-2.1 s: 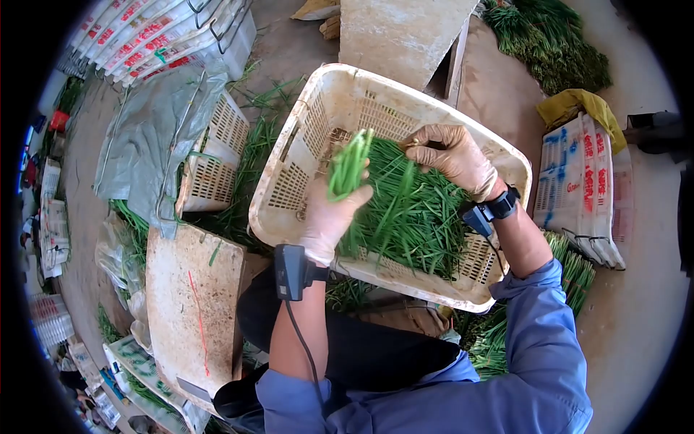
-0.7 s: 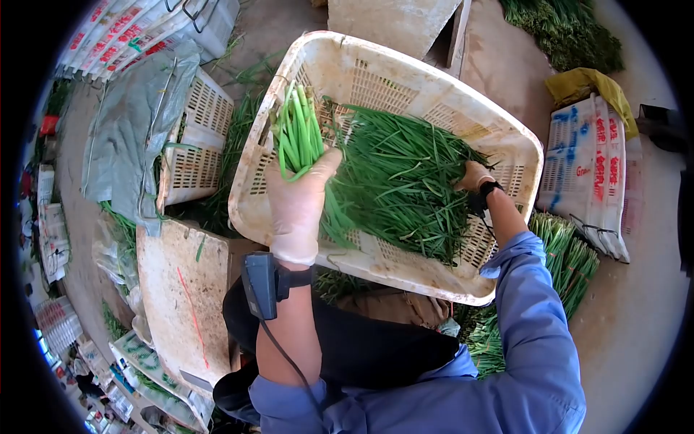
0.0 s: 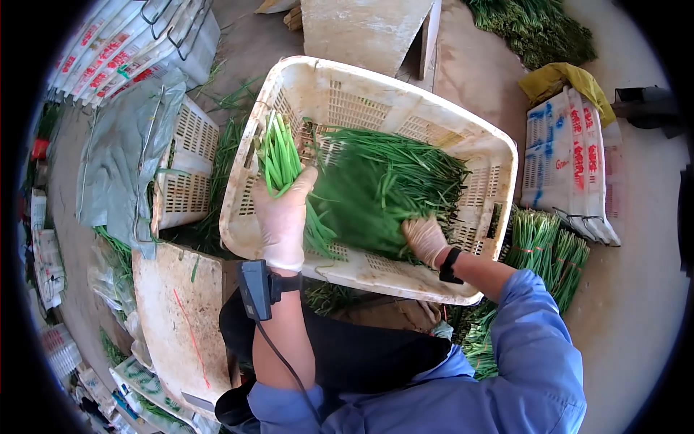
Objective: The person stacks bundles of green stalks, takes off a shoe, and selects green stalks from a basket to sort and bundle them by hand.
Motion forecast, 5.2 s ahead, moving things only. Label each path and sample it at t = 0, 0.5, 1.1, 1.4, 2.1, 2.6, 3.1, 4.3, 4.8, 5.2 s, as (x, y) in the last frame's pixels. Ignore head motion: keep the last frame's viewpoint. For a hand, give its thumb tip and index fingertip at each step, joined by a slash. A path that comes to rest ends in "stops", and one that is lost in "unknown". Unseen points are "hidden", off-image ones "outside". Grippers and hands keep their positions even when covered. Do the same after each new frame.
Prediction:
bunch of green stalks: (282, 165) (287, 166) (293, 170) (298, 169) (303, 165) (291, 175) (284, 175) (287, 189) (291, 187) (305, 188)
left hand: (311, 167)/(302, 163) (311, 175)/(303, 166) (314, 180)/(305, 166) (316, 181)/(306, 164) (319, 179)/(312, 166) (307, 188)/(298, 174) (298, 191)/(290, 179) (303, 205)/(293, 191) (305, 200)/(295, 185) (319, 211)/(309, 192)
right hand: (414, 234)/(410, 223) (433, 201)/(436, 194) (393, 265)/(388, 254) (418, 209)/(420, 200) (410, 253)/(420, 225) (416, 229)/(421, 208) (414, 243)/(414, 220) (473, 134)/(464, 112) (416, 237)/(414, 208) (417, 246)/(422, 222)

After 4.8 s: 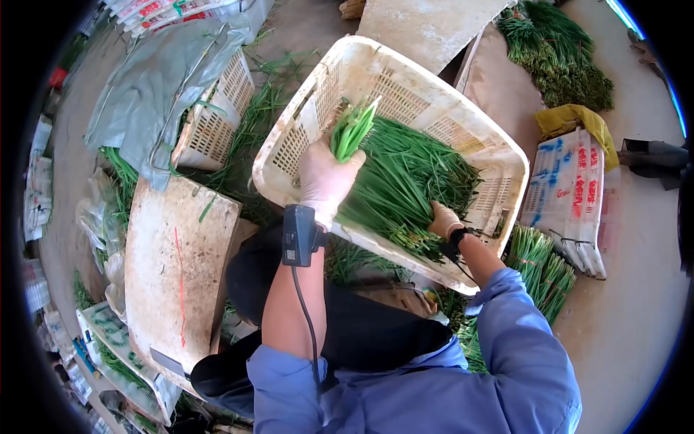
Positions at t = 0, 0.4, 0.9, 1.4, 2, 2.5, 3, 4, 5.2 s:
bunch of green stalks: (349, 137) (362, 142) (368, 155) (370, 193) (386, 204) (409, 199) (445, 183) (444, 196) (391, 229)
left hand: (361, 151)/(352, 137) (370, 164)/(363, 146) (372, 173)/(365, 151) (383, 195)/(390, 184) (405, 240)/(411, 235) (404, 240)/(408, 235) (385, 198)/(378, 177) (457, 241)/(457, 218) (369, 279)/(407, 201)
right hand: (428, 227)/(430, 201) (426, 236)/(434, 215) (446, 208)/(445, 195) (468, 188)/(464, 179) (414, 245)/(407, 239) (415, 254)/(423, 243) (469, 219)/(466, 219) (431, 305)/(465, 258) (442, 153)/(418, 150)

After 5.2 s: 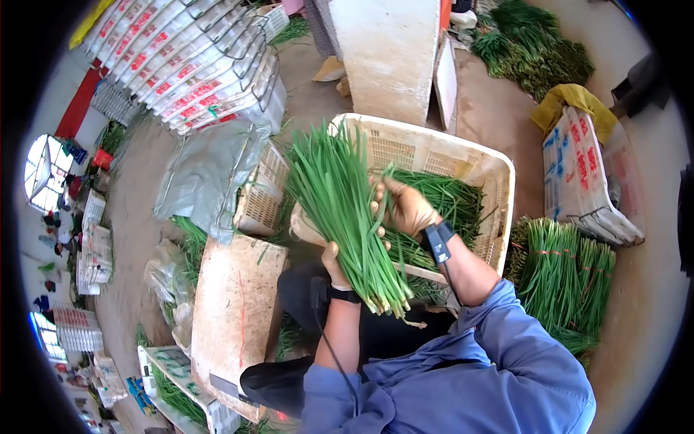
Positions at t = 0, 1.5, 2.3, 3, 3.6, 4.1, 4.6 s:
bunch of green stalks: (347, 217) (198, 390) (195, 398) (201, 393) (200, 391) stops
left hand: (334, 241)/(361, 204) (195, 400)/(184, 376) (193, 403)/(183, 382) (196, 399)/(190, 381) (198, 394)/(191, 377) (197, 389)/(191, 372) (195, 388)/(191, 370)
right hand: (387, 173)/(372, 176) (306, 354)/(297, 339) (313, 344)/(313, 333) (271, 368)/(273, 362) (240, 379)/(238, 380) (243, 385)/(239, 381) (239, 381)/(239, 378)

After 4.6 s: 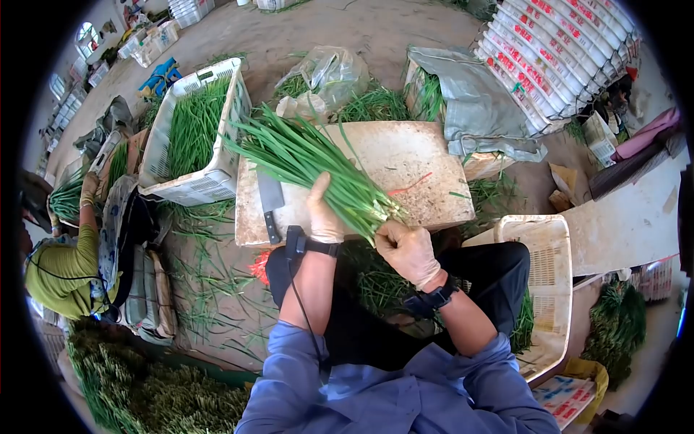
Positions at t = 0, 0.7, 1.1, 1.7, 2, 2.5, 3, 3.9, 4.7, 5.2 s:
bunch of green stalks: (322, 176) (355, 155) (390, 114) (361, 109) (368, 112) (377, 123) (383, 119) (367, 237) (323, 237) (372, 249)
left hand: (325, 172)/(338, 155) (377, 189)/(374, 170) (419, 170)/(410, 144) (386, 145)/(382, 125) (390, 141)/(383, 123) (388, 143)/(384, 130) (401, 155)/(398, 124) (376, 219)/(379, 213) (317, 213)/(322, 212) (387, 236)/(384, 232)
right hand: (377, 238)/(380, 237) (371, 211)/(377, 188) (396, 182)/(403, 139) (368, 162)/(372, 130) (369, 161)/(370, 146) (373, 156)/(373, 145) (390, 170)/(378, 148) (446, 254)/(441, 239) (416, 288)/(424, 276) (385, 286)/(392, 262)

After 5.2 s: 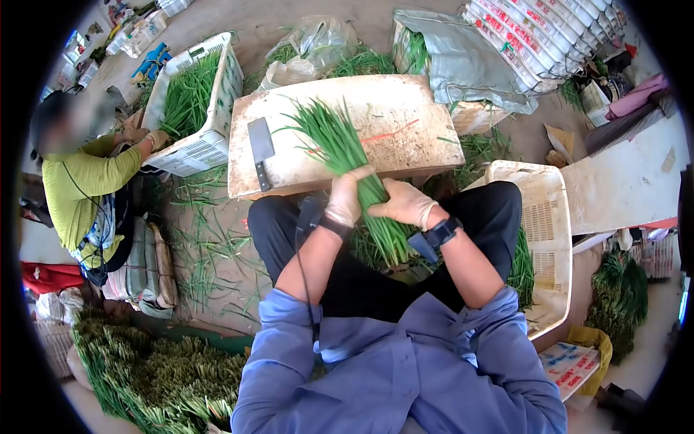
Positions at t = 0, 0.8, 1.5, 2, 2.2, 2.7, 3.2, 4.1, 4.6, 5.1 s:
bunch of green stalks: (356, 179) (374, 181) (343, 163) (339, 159) (341, 160) (337, 155) (332, 153) (341, 157) (334, 151) (334, 154)
left hand: (370, 166)/(368, 164) (385, 173)/(393, 152) (341, 141)/(345, 140) (340, 142)/(339, 135) (347, 143)/(345, 138) (332, 134)/(338, 132) (322, 131)/(317, 123) (344, 144)/(347, 135) (332, 135)/(335, 127) (322, 134)/(324, 125)
right hand: (369, 213)/(377, 194) (396, 205)/(387, 204) (399, 230)/(402, 227) (405, 236)/(407, 231) (381, 206)/(387, 203) (395, 206)/(397, 210) (427, 201)/(428, 197) (429, 204)/(428, 200) (439, 196)/(438, 201) (399, 200)/(407, 200)

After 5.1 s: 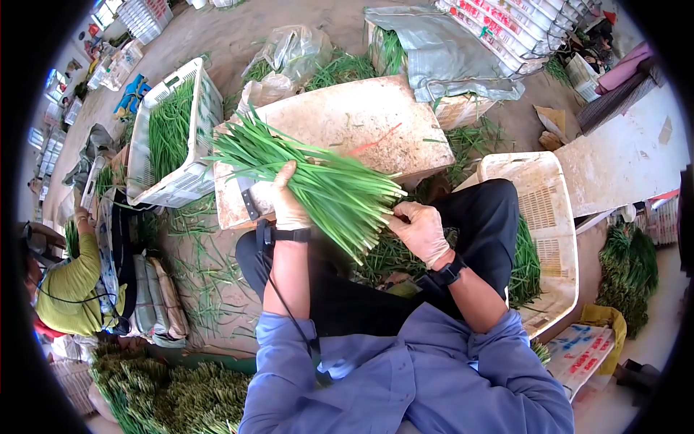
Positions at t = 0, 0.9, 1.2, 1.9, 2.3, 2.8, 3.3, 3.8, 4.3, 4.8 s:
bunch of green stalks: (311, 182) (312, 180) (324, 185) (324, 181) (323, 183) (320, 177) (320, 179) (314, 178) (330, 158) (399, 191)
left hand: (296, 163)/(297, 153) (310, 166)/(311, 154) (325, 169)/(329, 160) (323, 163)/(326, 158) (318, 164)/(322, 157) (308, 162)/(310, 155) (301, 157)/(302, 150) (296, 159)/(298, 151) (349, 170)/(345, 157) (411, 172)/(384, 131)
right hand: (386, 219)/(394, 217) (400, 196)/(415, 170) (386, 219)/(375, 203) (395, 228)/(385, 220) (412, 251)/(410, 249) (384, 259)/(367, 251) (369, 255)/(384, 249) (389, 266)/(383, 243) (359, 219)/(377, 163) (401, 197)/(383, 192)

